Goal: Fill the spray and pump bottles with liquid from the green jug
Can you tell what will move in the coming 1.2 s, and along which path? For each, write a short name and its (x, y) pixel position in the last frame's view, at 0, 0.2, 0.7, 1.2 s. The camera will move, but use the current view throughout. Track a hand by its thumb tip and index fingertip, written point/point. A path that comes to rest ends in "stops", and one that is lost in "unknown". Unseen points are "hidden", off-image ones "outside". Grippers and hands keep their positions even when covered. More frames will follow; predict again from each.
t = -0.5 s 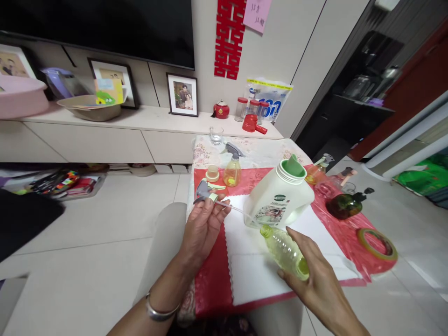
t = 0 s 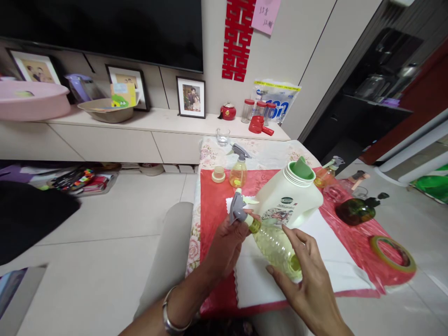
clear yellow-green ribbed bottle: (276, 248) (274, 250) (272, 265) (273, 253)
left hand: (250, 222)/(251, 213) (249, 222)/(250, 212) (252, 230)/(257, 222) (246, 222)/(249, 215)
right hand: (276, 261)/(284, 229) (274, 264)/(283, 234) (290, 257)/(275, 235) (305, 253)/(295, 230)

